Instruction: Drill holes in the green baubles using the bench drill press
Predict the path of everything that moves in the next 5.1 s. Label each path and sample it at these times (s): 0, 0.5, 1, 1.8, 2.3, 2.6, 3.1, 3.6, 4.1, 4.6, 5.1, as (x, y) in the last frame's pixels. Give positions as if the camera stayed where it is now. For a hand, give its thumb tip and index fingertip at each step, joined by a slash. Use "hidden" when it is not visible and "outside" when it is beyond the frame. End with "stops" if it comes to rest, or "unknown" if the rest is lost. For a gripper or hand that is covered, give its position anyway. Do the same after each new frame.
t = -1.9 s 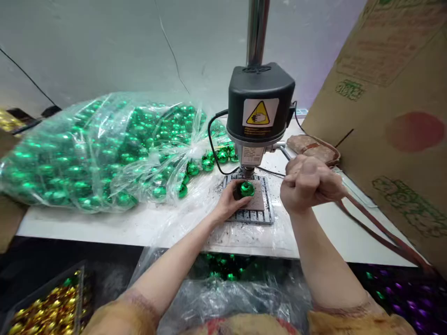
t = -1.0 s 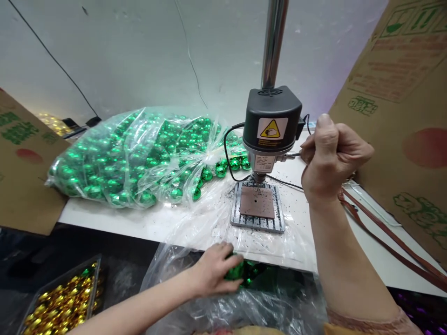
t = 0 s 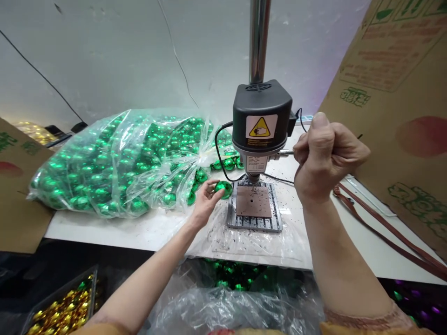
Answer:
drill press feed lever: (293, 153) (296, 152) (296, 154) (294, 160) (293, 162) (292, 163) (295, 153) (291, 154) (291, 153) (294, 155) (297, 153)
shiny green bauble: (223, 190) (248, 192) (253, 192) (255, 197) (254, 196) (255, 196) (253, 197) (225, 274) hidden hidden hidden
shiny green bauble: (202, 175) (202, 175) (202, 175) (202, 175) (202, 175) (202, 175) (202, 175) (202, 175) (202, 170) (238, 192) (250, 193)
left hand: (224, 188)/(219, 180) (246, 192)/(240, 183) (252, 194)/(248, 184) (259, 202)/(252, 188) (258, 202)/(252, 188) (258, 202)/(252, 188) (256, 201)/(248, 188) (231, 270)/(229, 257) (208, 179)/(211, 174) (235, 190)/(233, 184) (250, 194)/(246, 183)
right hand: (319, 115)/(296, 149) (322, 115)/(297, 150) (320, 114)/(298, 151) (315, 149)/(296, 175) (306, 164)/(295, 185) (302, 171)/(298, 191) (312, 121)/(296, 154) (316, 112)/(294, 146) (316, 116)/(296, 150) stops

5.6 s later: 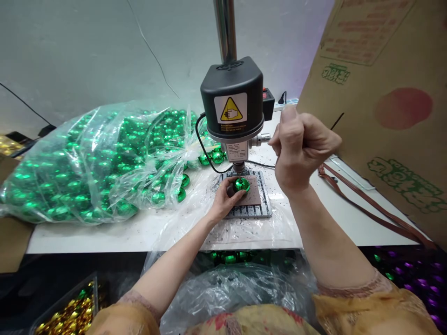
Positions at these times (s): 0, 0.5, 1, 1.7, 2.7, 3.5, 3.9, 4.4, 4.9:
shiny green bauble: (242, 185) (241, 185) (241, 185) (225, 259) hidden hidden hidden hidden hidden
shiny green bauble: (184, 181) (184, 181) (184, 181) (184, 181) (214, 182) (232, 180) (237, 180) (240, 184) (242, 185)
left hand: (245, 189)/(239, 178) (245, 190)/(240, 178) (246, 190)/(240, 178) (237, 265)/(233, 249) (216, 183)/(211, 171) (237, 183)/(233, 173) (240, 183)/(234, 170) (245, 191)/(238, 176) (247, 193)/(240, 179)
right hand: (287, 109)/(274, 146) (286, 136)/(274, 165) (280, 153)/(276, 174) (287, 83)/(272, 128) (288, 87)/(274, 134) (289, 90)/(274, 135) (289, 93)/(276, 137) (288, 96)/(277, 138) (286, 101)/(273, 142)

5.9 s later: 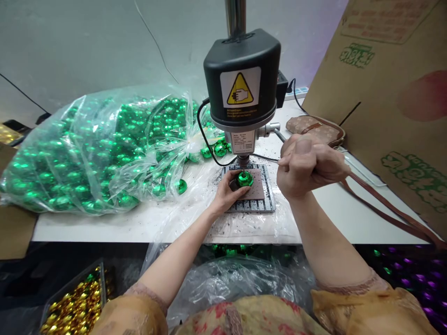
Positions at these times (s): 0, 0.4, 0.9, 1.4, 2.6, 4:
drill press feed lever: (281, 137) (284, 124) (281, 122) (281, 123) (286, 121) (280, 133)
shiny green bauble: (244, 180) (244, 179) (231, 182) (227, 181) (236, 178) (245, 179)
left hand: (251, 187)/(242, 173) (251, 187)/(242, 172) (239, 186)/(226, 177) (235, 186)/(222, 177) (239, 180)/(232, 172) (251, 185)/(242, 172)
right hand: (295, 140)/(291, 170) (304, 49)/(288, 113) (302, 36)/(284, 96) (307, 34)/(282, 96) (314, 22)/(288, 96) (301, 127)/(283, 158)

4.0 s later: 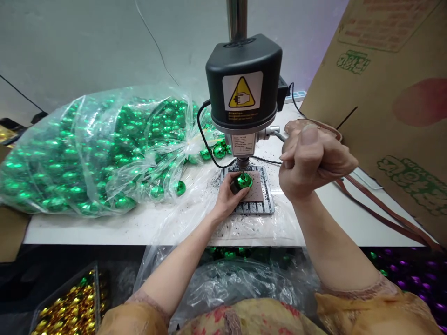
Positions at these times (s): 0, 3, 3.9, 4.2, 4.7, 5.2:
drill press feed lever: (281, 137) (273, 132) (290, 121) stops
shiny green bauble: (180, 188) (192, 182) (222, 178) (230, 177) (239, 179) (240, 180)
left hand: (251, 187)/(242, 174) (176, 174)/(189, 172) (220, 174)/(218, 166) (233, 180)/(227, 169) (244, 186)/(234, 169) (247, 186)/(238, 171)
right hand: (303, 131)/(284, 161) (299, 57)/(286, 91) (307, 20)/(283, 94) (309, 20)/(285, 94) (308, 21)/(286, 96) (307, 28)/(285, 97)

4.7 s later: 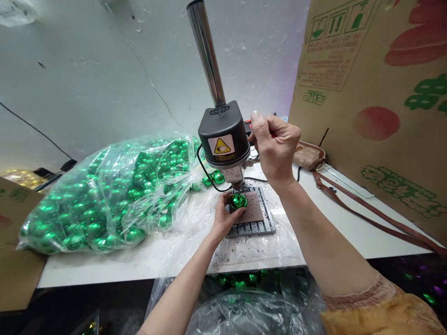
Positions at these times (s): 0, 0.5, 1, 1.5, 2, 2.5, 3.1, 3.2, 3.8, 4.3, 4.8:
drill press feed lever: (257, 158) (257, 157) (257, 154) (258, 154) (257, 156) (256, 163) (257, 166) (258, 167) (259, 170) (255, 161) (251, 163)
shiny green bauble: (239, 201) (240, 202) (238, 200) (241, 201) (243, 203) (243, 202) (244, 203) (244, 203) (243, 203) (243, 241) hidden
left hand: (244, 207)/(233, 192) (246, 207)/(237, 194) (242, 202)/(235, 189) (247, 207)/(239, 192) (248, 209)/(239, 195) (248, 208)/(240, 195) (248, 209)/(241, 196) (248, 208)/(241, 195) (248, 209)/(241, 196) (250, 250)/(242, 232) (202, 237)/(210, 233)
right hand: (250, 110)/(251, 143) (252, 111)/(251, 143) (245, 95)/(250, 130) (247, 99)/(252, 129) (249, 105)/(252, 138) (262, 147)/(260, 175) (265, 164)/(270, 187) (264, 168)/(271, 189) (262, 182)/(270, 199) (256, 127)/(252, 150) (253, 131)/(252, 149)

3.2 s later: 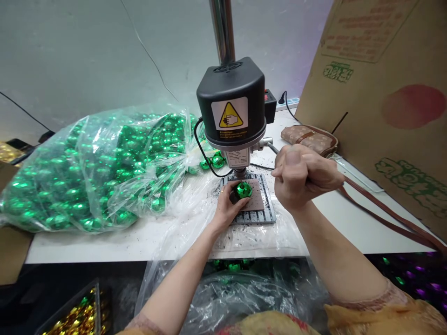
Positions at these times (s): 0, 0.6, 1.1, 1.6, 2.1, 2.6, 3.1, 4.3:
drill press feed lever: (275, 151) (274, 155) (274, 142) (269, 144) (267, 140) (271, 140) (277, 141) (276, 148)
shiny green bauble: (244, 191) (243, 191) (241, 231) hidden hidden hidden hidden hidden
shiny green bauble: (205, 165) (205, 165) (205, 165) (205, 165) (194, 167) (198, 186) (232, 189) (243, 191)
left hand: (248, 197)/(241, 182) (248, 197)/(241, 183) (248, 240)/(241, 222) (197, 224)/(206, 221) (201, 172)/(198, 163) (188, 177)/(199, 174) (236, 191)/(230, 180) (249, 197)/(241, 182)
right hand: (287, 151)/(287, 180) (277, 170)/(282, 191) (285, 88)/(272, 125) (281, 93)/(271, 125) (282, 96)/(269, 125) (288, 89)/(271, 126) (290, 81)/(275, 130) (296, 133)/(279, 166)

